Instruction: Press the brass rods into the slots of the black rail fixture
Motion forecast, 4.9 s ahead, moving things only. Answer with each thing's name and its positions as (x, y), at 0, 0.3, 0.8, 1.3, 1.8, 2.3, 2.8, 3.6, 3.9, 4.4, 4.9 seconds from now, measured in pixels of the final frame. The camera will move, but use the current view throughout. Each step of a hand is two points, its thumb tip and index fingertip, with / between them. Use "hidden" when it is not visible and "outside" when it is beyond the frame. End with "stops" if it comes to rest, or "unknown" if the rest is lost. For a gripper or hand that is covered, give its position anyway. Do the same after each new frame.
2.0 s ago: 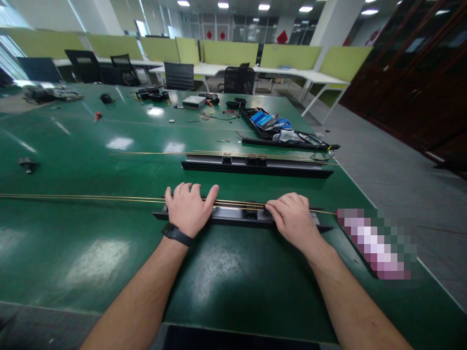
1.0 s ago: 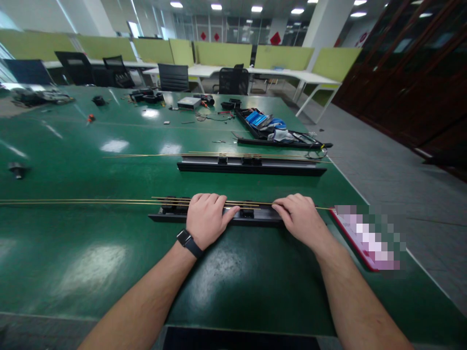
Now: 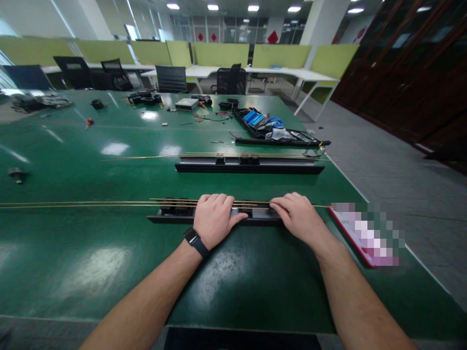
thin brass rod: (290, 203) (298, 203) (289, 203) (280, 202) (274, 202) (268, 202) (258, 202) (241, 202) (235, 202) (226, 201) (220, 200)
black slotted rail fixture: (236, 214) (245, 214) stops
left hand: (247, 215)/(233, 205) (256, 214)/(241, 207) (258, 215)/(244, 203) (257, 215)/(244, 200) stops
right hand: (273, 205)/(271, 205) (281, 203)/(278, 203) (277, 204)/(274, 201) (282, 204)/(279, 201) (282, 204)/(279, 204) (278, 204)/(274, 203) (278, 203)/(275, 201) (279, 204)/(272, 200) (279, 204)/(276, 203) (279, 204)/(274, 203) (282, 203)/(279, 200)

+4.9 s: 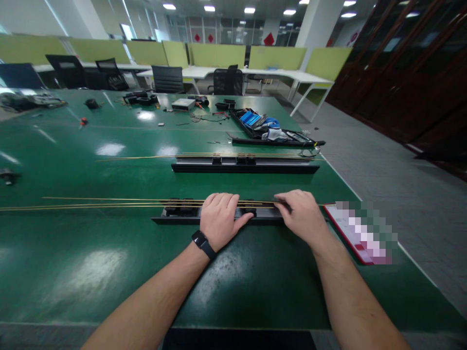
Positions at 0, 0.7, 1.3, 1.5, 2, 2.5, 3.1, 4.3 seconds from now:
thin brass rod: (216, 200) (203, 200) (195, 201) (186, 201) (181, 200) (174, 200) (169, 201) (163, 200)

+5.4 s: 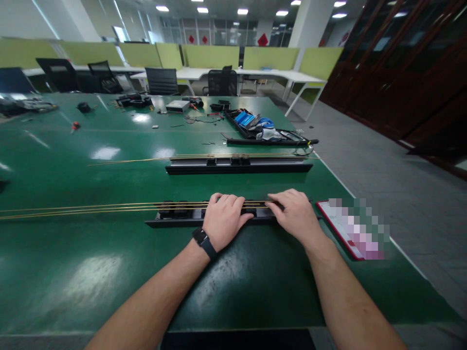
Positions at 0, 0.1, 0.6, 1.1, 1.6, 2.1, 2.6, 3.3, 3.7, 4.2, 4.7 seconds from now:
right hand: (269, 202)/(268, 199) (270, 201)/(269, 200) (272, 201)/(268, 202) (266, 202)/(264, 201) (267, 202)/(264, 202) (267, 202)/(264, 203) (265, 203)/(259, 202) (264, 208)/(263, 213) (266, 203)/(266, 208) stops

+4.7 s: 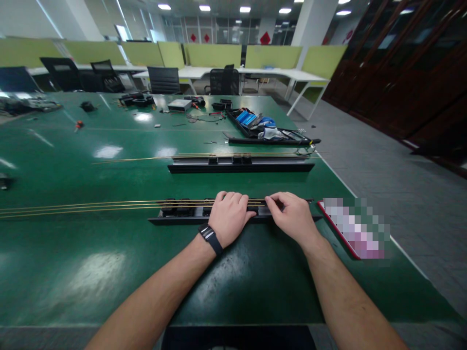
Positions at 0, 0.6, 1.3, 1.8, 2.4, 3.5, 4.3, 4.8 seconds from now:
thin brass rod: (150, 200) (151, 200) (152, 200) (152, 200) (152, 199) (154, 200) (158, 201) (161, 200)
left hand: (254, 213)/(246, 204) (251, 213)/(245, 200) (244, 213)/(247, 204) (244, 216)/(242, 198) stops
right hand: (267, 198)/(267, 204) (269, 198)/(268, 204) (267, 198)/(266, 205) (259, 205)/(261, 190) (263, 197)/(263, 204) (266, 196)/(268, 205) (271, 194)/(275, 205) (274, 193)/(278, 203)

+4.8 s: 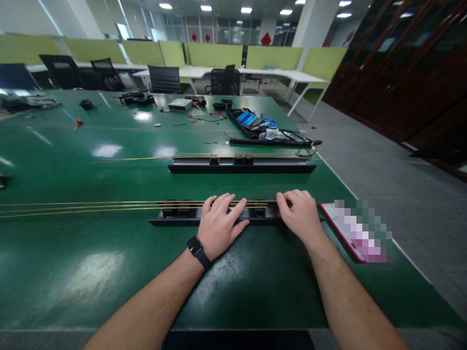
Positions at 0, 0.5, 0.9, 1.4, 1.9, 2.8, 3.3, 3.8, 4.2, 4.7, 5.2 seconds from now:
thin brass rod: (161, 201) (164, 201) (167, 201) (171, 202) (174, 201) (178, 201) (180, 201) (183, 201) (187, 201) (191, 201) (193, 201)

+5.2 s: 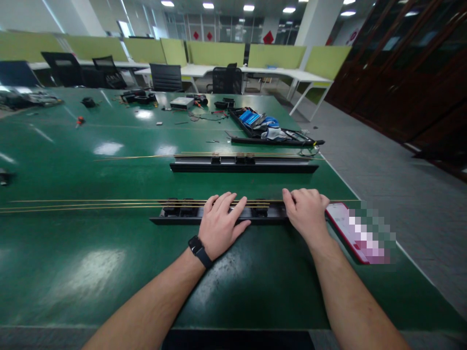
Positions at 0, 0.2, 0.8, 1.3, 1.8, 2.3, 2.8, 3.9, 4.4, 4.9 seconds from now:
thin brass rod: (195, 200) (196, 200) (198, 200) (200, 200) (205, 201) (208, 201) (212, 201) (220, 201) (223, 200) (226, 201)

